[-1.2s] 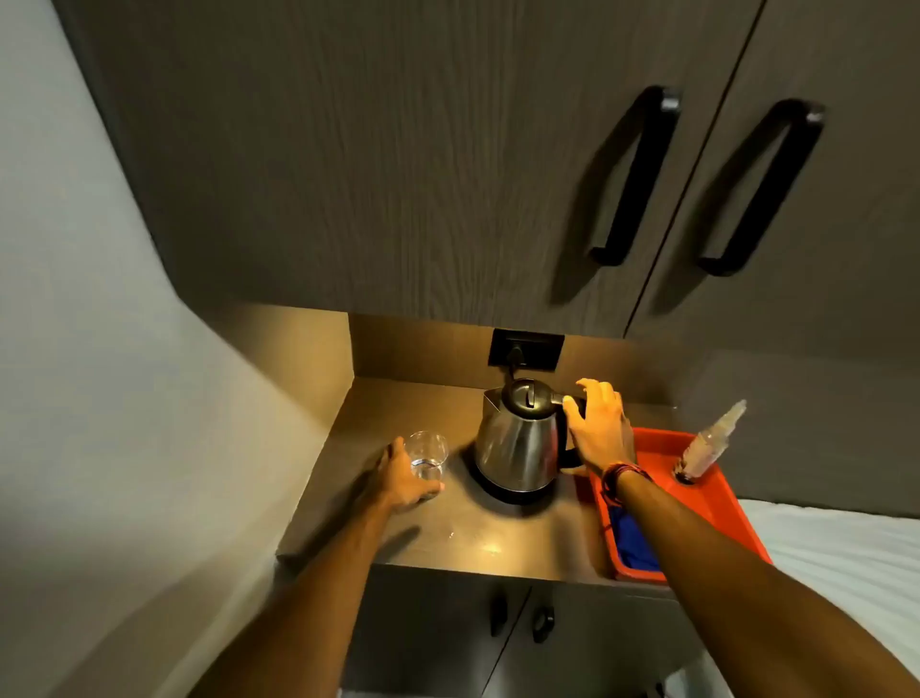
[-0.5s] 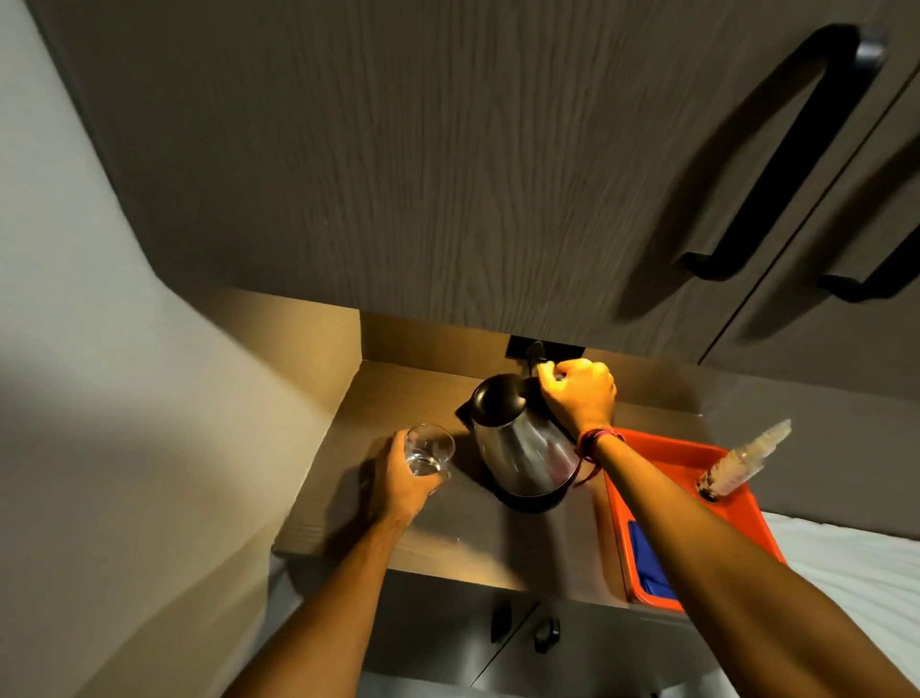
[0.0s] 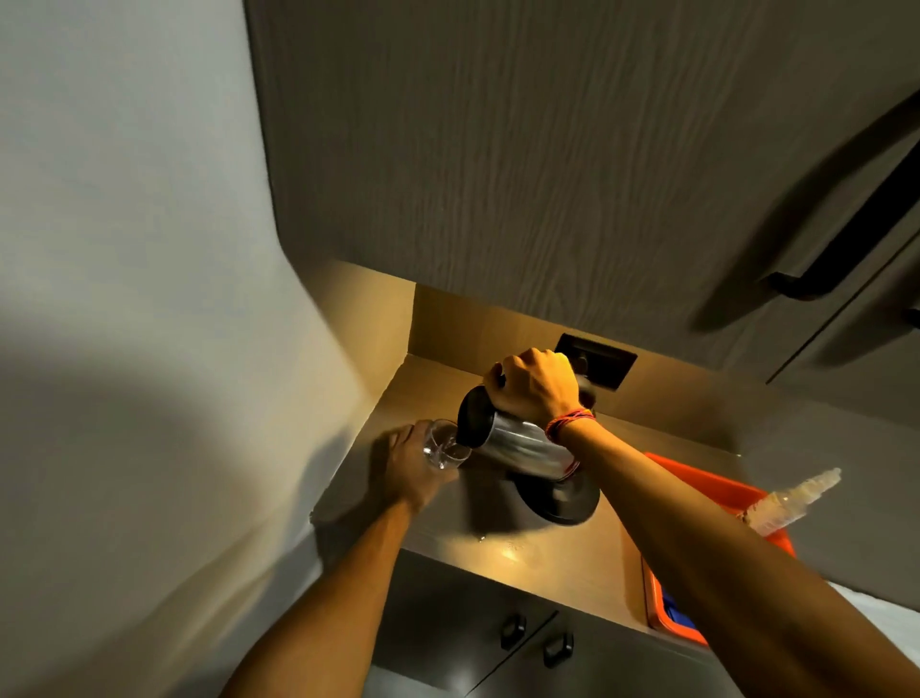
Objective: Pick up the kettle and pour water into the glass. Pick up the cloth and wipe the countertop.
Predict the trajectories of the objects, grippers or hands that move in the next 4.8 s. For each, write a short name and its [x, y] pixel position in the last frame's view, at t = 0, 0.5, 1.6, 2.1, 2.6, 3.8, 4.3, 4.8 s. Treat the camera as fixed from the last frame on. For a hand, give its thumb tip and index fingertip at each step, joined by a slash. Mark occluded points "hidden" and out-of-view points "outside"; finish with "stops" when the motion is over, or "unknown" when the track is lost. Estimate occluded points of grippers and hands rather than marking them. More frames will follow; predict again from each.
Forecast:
stainless steel electric kettle: [520, 436] [511, 428] [573, 442] [574, 446] [581, 452] stops
clear drinking glass: [444, 445] [439, 445] [468, 434] [470, 433] [467, 438] [467, 438] [467, 438] [474, 433]
folded blue cloth: [677, 610] [677, 610] [677, 610] [677, 610] [677, 610] [668, 531] [481, 522] [478, 525]
left hand: [462, 468]/[442, 427] [455, 470]/[431, 424] [492, 461]/[461, 419] [497, 457]/[465, 419] [507, 447]/[464, 400] [659, 514]/[648, 502] [482, 506]/[455, 510] [504, 459]/[461, 405]
right hand: [501, 370]/[527, 393] [472, 374]/[502, 394] [628, 385]/[632, 417] [641, 401]/[641, 429] [651, 414]/[641, 437] [674, 509]/[676, 508] [499, 514]/[513, 497] [465, 546]/[473, 503]

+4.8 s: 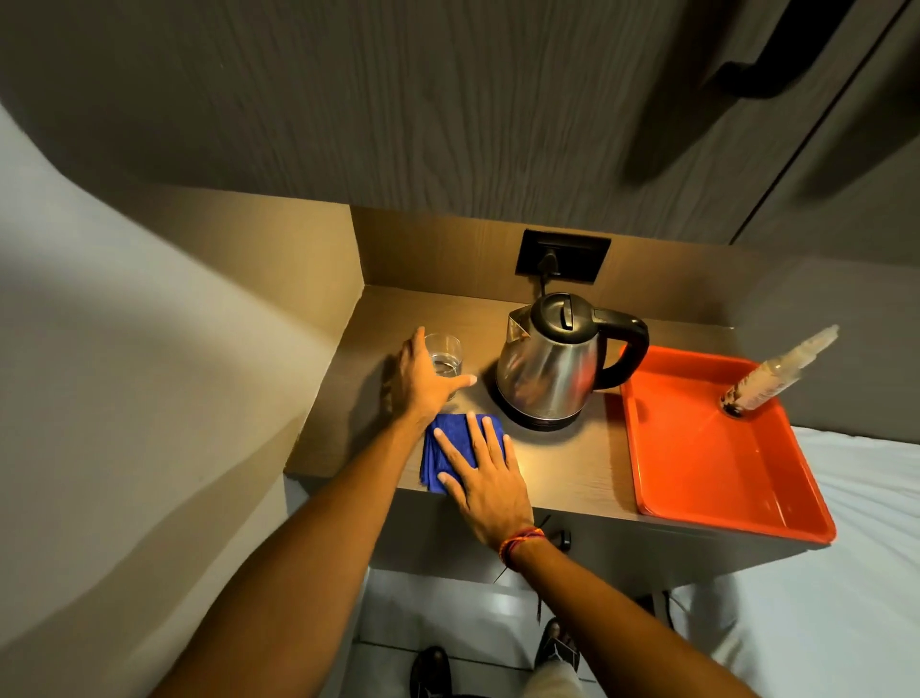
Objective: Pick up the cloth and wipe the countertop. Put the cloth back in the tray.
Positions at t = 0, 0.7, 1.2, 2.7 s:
clear drinking glass: [443, 357] [340, 357] [398, 352] [443, 380]
folded blue cloth: [459, 449] [437, 365] [443, 432] [694, 468]
left hand: [473, 379]/[420, 331] [368, 370]/[320, 333] [424, 373]/[384, 329] [687, 461]/[649, 421]
right hand: [442, 474]/[447, 430] [416, 380]/[421, 346] [427, 457]/[431, 414] [709, 467]/[729, 456]

